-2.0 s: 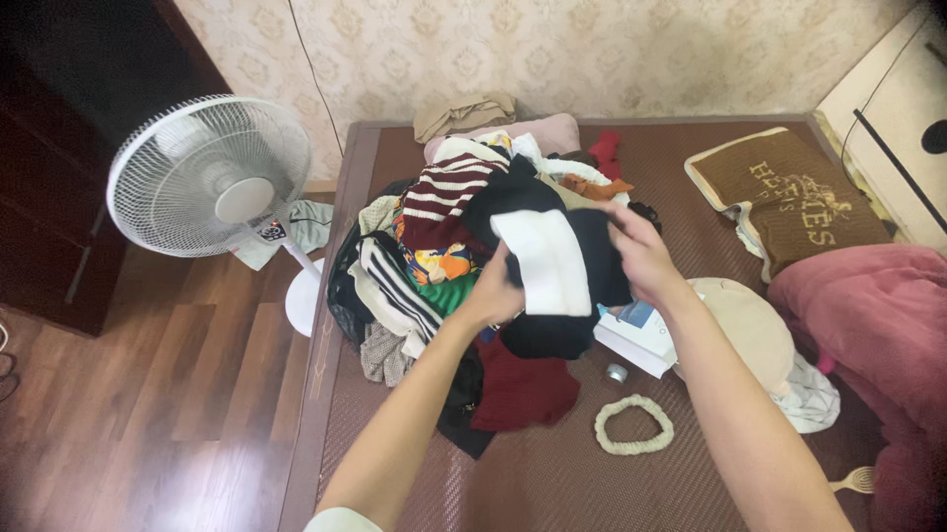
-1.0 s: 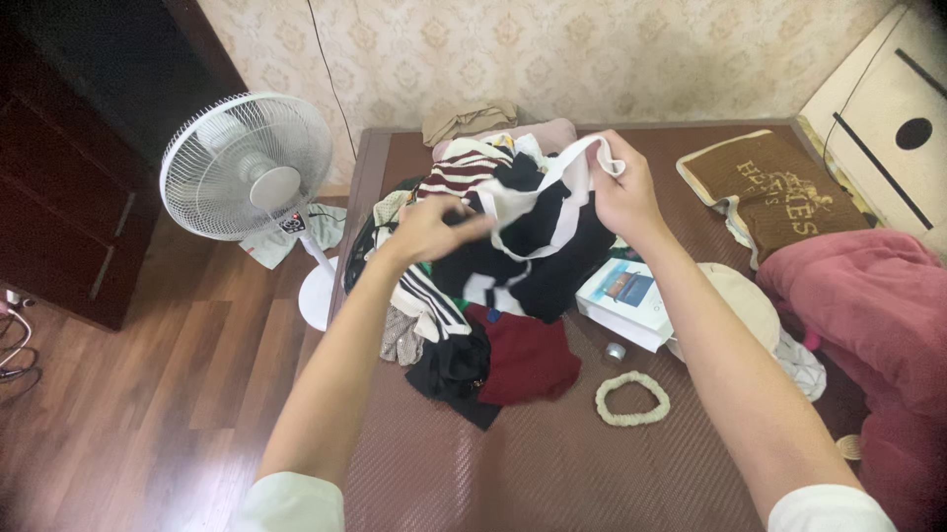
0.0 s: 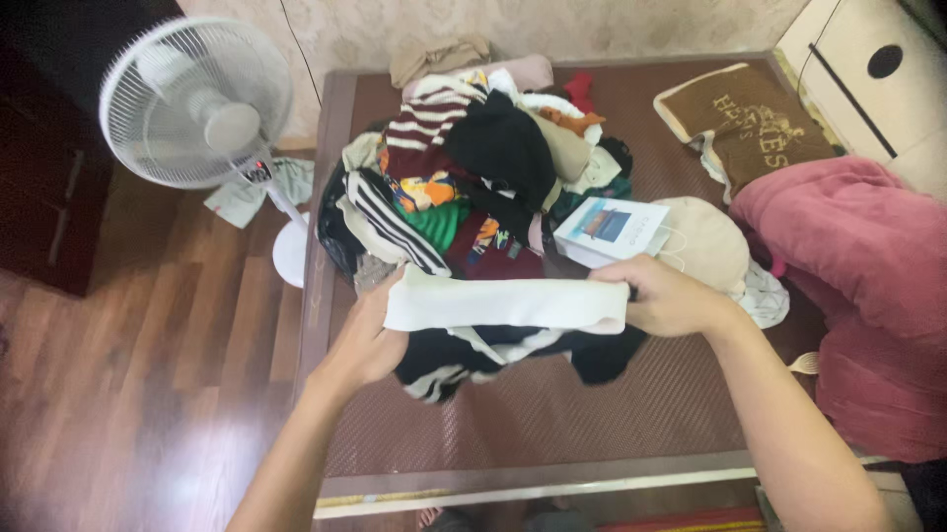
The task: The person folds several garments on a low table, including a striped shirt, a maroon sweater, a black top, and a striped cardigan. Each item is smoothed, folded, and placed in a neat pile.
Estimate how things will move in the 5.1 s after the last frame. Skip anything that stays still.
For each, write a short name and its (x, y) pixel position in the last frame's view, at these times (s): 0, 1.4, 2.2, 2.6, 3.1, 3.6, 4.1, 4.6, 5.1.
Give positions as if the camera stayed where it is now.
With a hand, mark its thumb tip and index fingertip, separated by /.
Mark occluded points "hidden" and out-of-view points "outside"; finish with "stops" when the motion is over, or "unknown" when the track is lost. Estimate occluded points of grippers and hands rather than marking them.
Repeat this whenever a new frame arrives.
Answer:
black shirt with white stripes and collar: (511, 332) (520, 345) (518, 365) (517, 367) (520, 326) (515, 276) (509, 321) (511, 309) (539, 191)
left hand: (411, 297)/(427, 286) (446, 326)/(431, 327) (480, 345)/(462, 328) (486, 333)/(476, 326) (472, 306)/(470, 288) (462, 291)/(472, 286) (463, 352)/(440, 346) (487, 335)/(480, 321) (493, 249)/(476, 227)
right hand: (606, 313)/(588, 307) (580, 339)/(579, 342) (551, 347)/(561, 317) (538, 349)/(557, 326) (554, 314)/(563, 294) (536, 296)/(547, 284) (544, 348)/(564, 331) (525, 353)/(531, 343) (548, 250)/(560, 240)

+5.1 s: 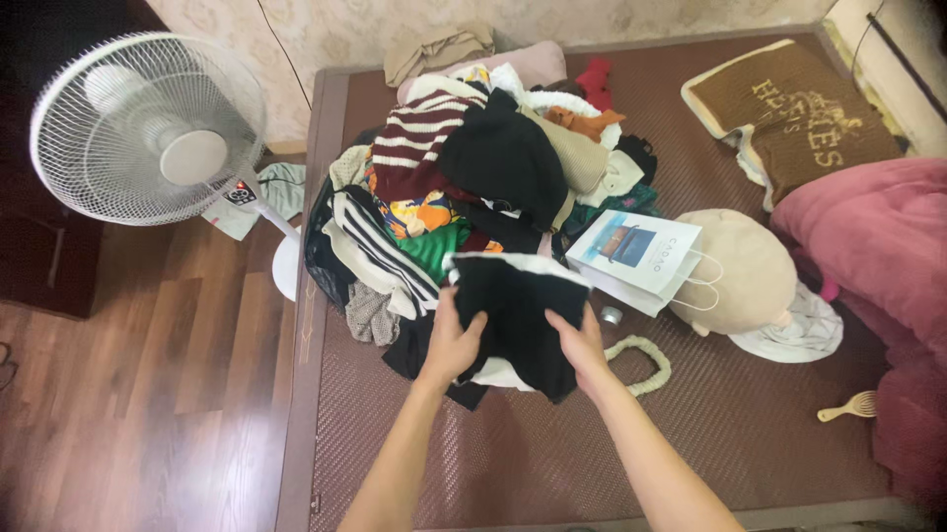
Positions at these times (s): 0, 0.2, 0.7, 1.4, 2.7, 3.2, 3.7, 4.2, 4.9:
black shirt with white stripes and collar: (515, 319) (527, 304) (517, 314) (381, 353) (307, 437) stops
maroon sweater: (476, 241) (476, 241) (476, 241) (476, 241) (447, 291) (468, 210) (475, 180) (536, 306) (761, 374)
left hand: (482, 315)/(462, 288) (516, 306)/(511, 267) (496, 300)/(469, 261) (399, 377)/(372, 326) (450, 367)/(408, 331) (438, 156)/(445, 140) outside (492, 4)/outside (594, 13)/outside
right hand: (549, 313)/(564, 295) (537, 271)/(560, 262) (532, 287)/(524, 270) (490, 343)/(503, 314) (517, 280)/(513, 279) (628, 74)/(590, 81) (581, 210)/(595, 155) (613, 47)/outside (660, 227)/(670, 222)

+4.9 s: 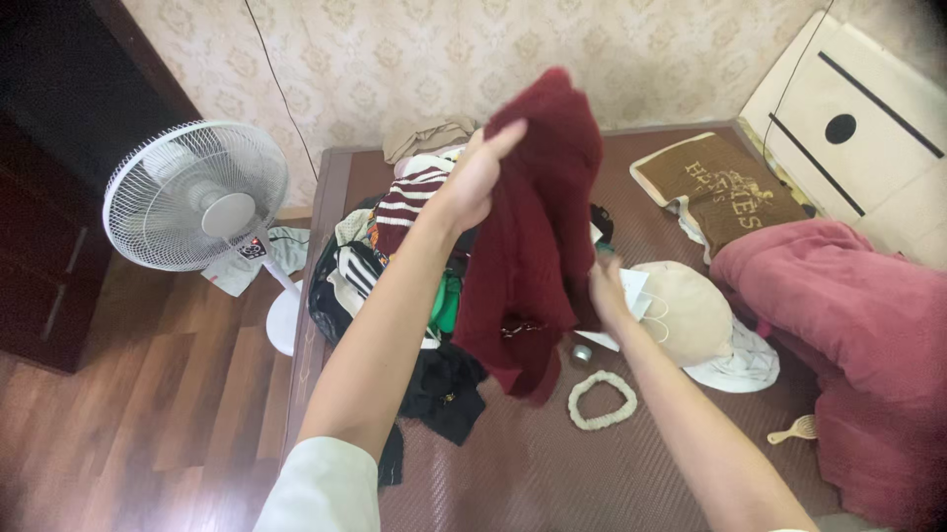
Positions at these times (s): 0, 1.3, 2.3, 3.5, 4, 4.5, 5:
maroon sweater: (530, 236) (488, 303) (439, 416) (461, 441) (467, 443) (477, 444) (486, 433)
left hand: (518, 123)/(536, 113) (333, 223)/(338, 213) (232, 433)/(221, 409) (330, 455)/(340, 465) (285, 479)/(294, 445) (291, 489)/(293, 470) (395, 388)/(383, 376)
right hand: (587, 248)/(597, 246) (598, 246)/(592, 220) (581, 332)/(543, 318) (532, 408)/(548, 383) (569, 381)/(567, 374) (567, 354)/(558, 358) (566, 368)/(555, 367)

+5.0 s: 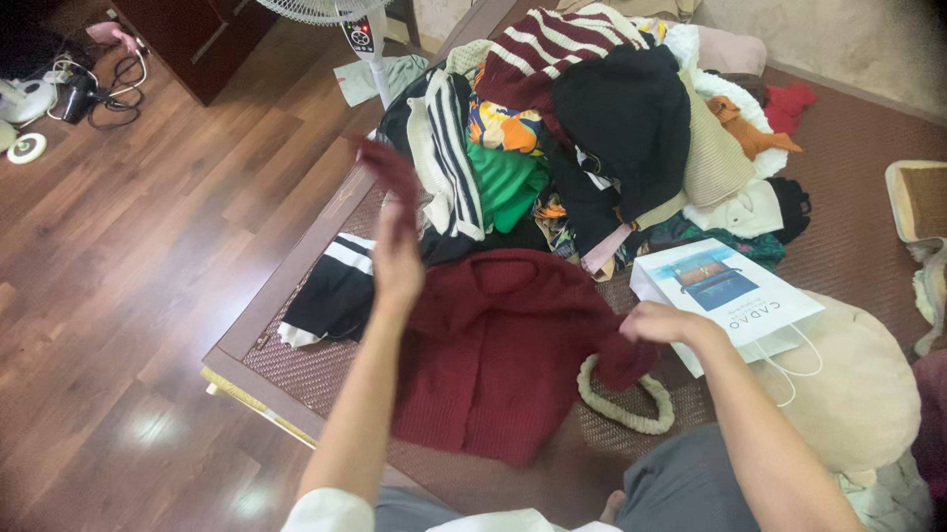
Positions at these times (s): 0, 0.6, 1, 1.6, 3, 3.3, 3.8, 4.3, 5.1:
maroon sweater: (488, 352) (489, 357) (484, 361) (488, 347) (501, 403) (506, 347) (495, 346) (497, 356) (496, 362)
left hand: (407, 228)/(403, 208) (414, 374)/(358, 364) (410, 410)/(400, 395) (410, 368)/(409, 369) (442, 348)/(450, 317) (414, 289)/(426, 275) (407, 354)/(418, 327) (426, 396)/(421, 382) (436, 367)/(428, 352)
right hand: (640, 343)/(624, 335) (620, 309)/(606, 284) (498, 329)/(500, 300) (544, 395)/(551, 365) (560, 358)/(584, 313) (572, 307)/(588, 277) (582, 348)/(569, 329) (592, 384)/(576, 370) (520, 392)/(502, 348)

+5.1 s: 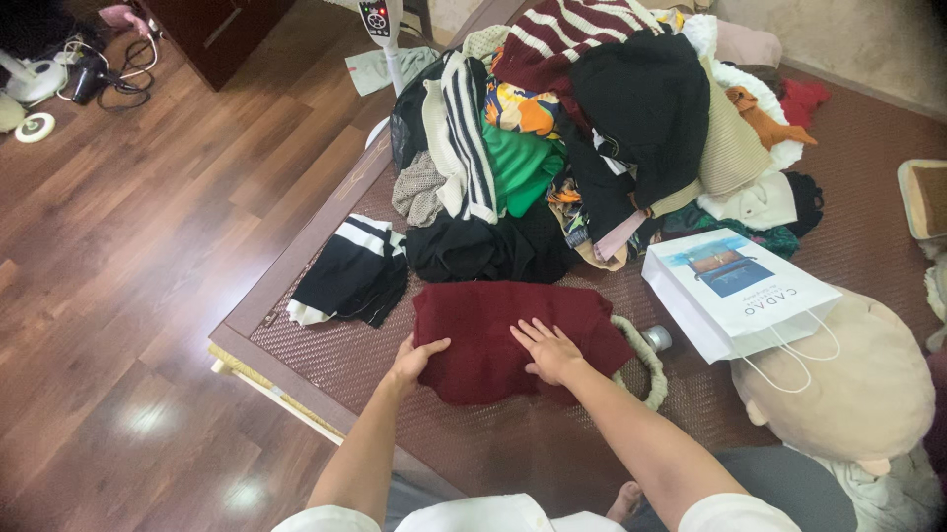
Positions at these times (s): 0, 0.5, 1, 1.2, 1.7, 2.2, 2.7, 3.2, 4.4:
maroon sweater: (506, 340) (476, 322) (502, 323) (504, 325) (513, 329) (522, 337) (517, 342) (468, 354) (361, 321)
left hand: (447, 342)/(438, 328) (423, 301)/(405, 288) (531, 324)/(504, 290) (545, 352)/(536, 322) (487, 312)/(472, 305) (522, 332)/(523, 331) (481, 332)/(469, 338) (446, 372)/(445, 364) (339, 289)/(298, 324)
right hand: (530, 370)/(512, 326) (515, 371)/(501, 327) (562, 298)/(547, 309) (555, 297)/(561, 308) (526, 310)/(558, 313) (526, 323)/(552, 313) (539, 335)/(554, 337) (487, 350)/(497, 336) (554, 324)/(560, 318)

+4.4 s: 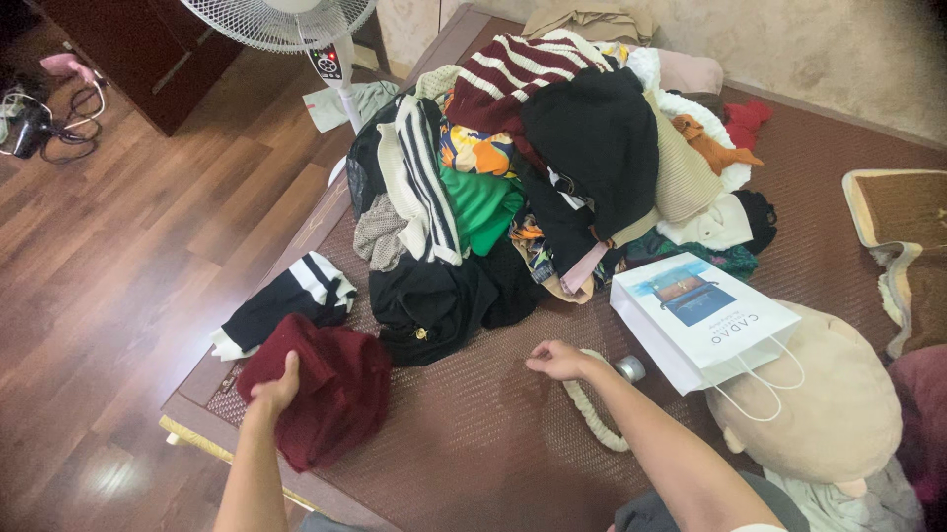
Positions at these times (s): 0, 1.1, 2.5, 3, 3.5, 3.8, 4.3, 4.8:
maroon sweater: (318, 390) (347, 411) stops
black strappy top: (592, 142) (592, 142) (558, 168) (544, 148) (514, 163) (512, 159) (523, 252) (513, 216)
left hand: (300, 348)/(259, 386) (593, 177)/(585, 173) (491, 171)/(441, 70) (424, 155)/(436, 112) (418, 79)/(423, 80) (431, 88)/(442, 94) (508, 176)/(522, 183) (489, 140)/(498, 138)
right hand: (527, 364)/(533, 356) (564, 337)/(566, 330) (713, 80)/(705, 67) (666, 102)/(681, 75) (680, 80)/(689, 61) (679, 75)/(689, 56) (553, 215)/(551, 179) (550, 186)/(538, 147)

